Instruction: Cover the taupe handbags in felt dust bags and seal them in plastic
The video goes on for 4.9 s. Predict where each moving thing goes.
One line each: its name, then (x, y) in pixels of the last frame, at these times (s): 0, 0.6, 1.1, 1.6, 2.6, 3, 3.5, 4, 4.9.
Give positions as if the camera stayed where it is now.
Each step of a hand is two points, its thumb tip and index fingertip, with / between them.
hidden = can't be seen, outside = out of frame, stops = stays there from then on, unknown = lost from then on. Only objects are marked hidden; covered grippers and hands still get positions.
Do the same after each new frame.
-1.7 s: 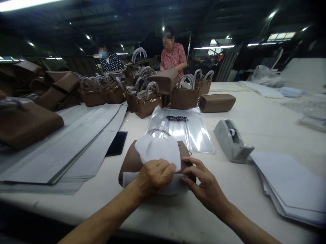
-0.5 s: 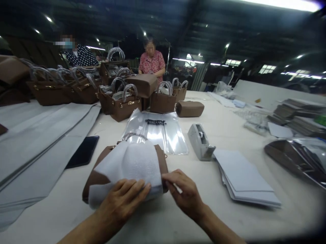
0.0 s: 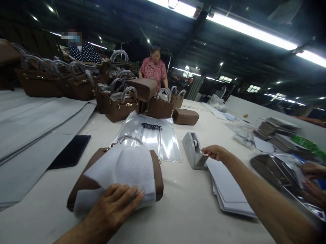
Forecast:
taupe handbag: (117, 178) (120, 176) (120, 176) (121, 178) (122, 187) (119, 188) (114, 185) (114, 181) (119, 178)
white felt wrap: (122, 173) (124, 171) (122, 170) (124, 173) (125, 182) (115, 187) (114, 180) (114, 178) (120, 178)
piece of clear tape: (201, 150) (202, 166) (147, 189) (149, 196) hidden hidden hidden hidden (148, 182)
left hand: (131, 202)/(144, 196) (130, 201)/(144, 195) (132, 207)/(142, 197) (133, 207)/(142, 199) (68, 217)/(72, 204) (79, 195)/(77, 199) (84, 189)/(77, 196) (82, 189)/(80, 195) (81, 199)/(92, 185)
right hand: (202, 147)/(203, 150) (200, 164)/(203, 169) (143, 189)/(146, 195) (144, 208)/(156, 200) (105, 176)/(108, 156) (105, 170)/(106, 166) (93, 190)/(81, 177) (95, 207)/(72, 198) (203, 147)/(203, 144)

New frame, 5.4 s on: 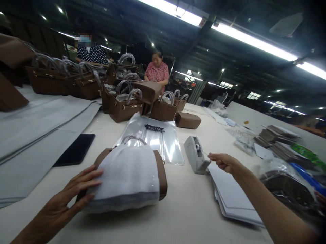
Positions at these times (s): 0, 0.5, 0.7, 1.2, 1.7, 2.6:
taupe handbag: (125, 178) (128, 179) (128, 180) (125, 180) (128, 181) (132, 181)
piece of clear tape: (206, 155) (207, 176) (175, 174) (86, 208) (93, 204) hidden
left hand: (90, 197)/(100, 183) (91, 198)/(98, 186) (89, 199)/(93, 184) (85, 203)/(99, 194) (92, 207)/(100, 196) (94, 218)/(99, 188)
right hand: (209, 156)/(210, 159) (206, 173)/(208, 175) (179, 182)/(178, 178) (91, 200)/(94, 204) (90, 213)/(107, 198) (152, 134)/(152, 136)

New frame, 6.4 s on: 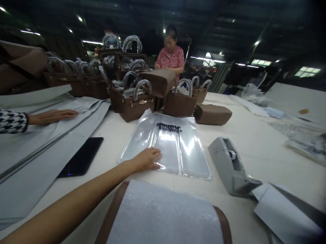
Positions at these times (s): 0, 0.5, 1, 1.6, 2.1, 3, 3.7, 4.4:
clear printed plastic bag: (167, 146) (165, 146) (164, 143) (159, 143) (161, 145) (160, 148) (162, 143) (171, 143)
cardboard sheet with tan back: hidden hidden (204, 184) (208, 177) (213, 184) (213, 145) (188, 175) (184, 157)
left hand: (161, 167)/(164, 157) (162, 159)/(160, 162) (164, 167)/(163, 163) (166, 146)/(164, 144) (154, 162)/(149, 162) (158, 159)/(163, 160) (159, 154)/(167, 147) (165, 156)/(180, 155)

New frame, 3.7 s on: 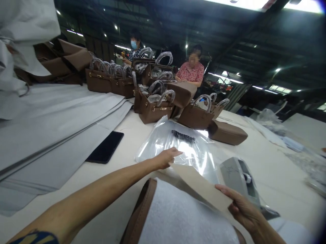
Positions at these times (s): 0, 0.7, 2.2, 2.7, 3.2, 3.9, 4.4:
clear printed plastic bag: (179, 150) (190, 152) (181, 149) (184, 158) (184, 158) (181, 152) (181, 152)
cardboard sheet with tan back: (203, 186) (200, 169) (181, 156) (181, 156) (181, 156) (178, 154) (176, 153)
white card sheet: (290, 232) (290, 232) outside outside outside (183, 220) (183, 220)
left hand: (175, 160)/(183, 155) (184, 163)/(199, 165) (168, 164)/(176, 165) (170, 168)/(178, 159) (173, 216)/(186, 191) (178, 168)/(178, 164) (181, 168)/(176, 166)
right hand: (221, 190)/(218, 188) (219, 168)/(216, 166) outside unknown

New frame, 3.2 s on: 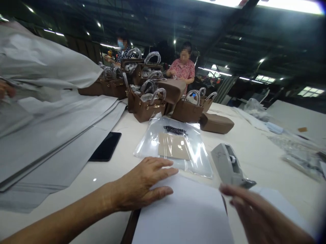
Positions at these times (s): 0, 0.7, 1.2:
white card sheet: (182, 211) (180, 196) (180, 196)
left hand: (168, 186)/(177, 169) (173, 157)/(173, 154) (176, 157)/(172, 155)

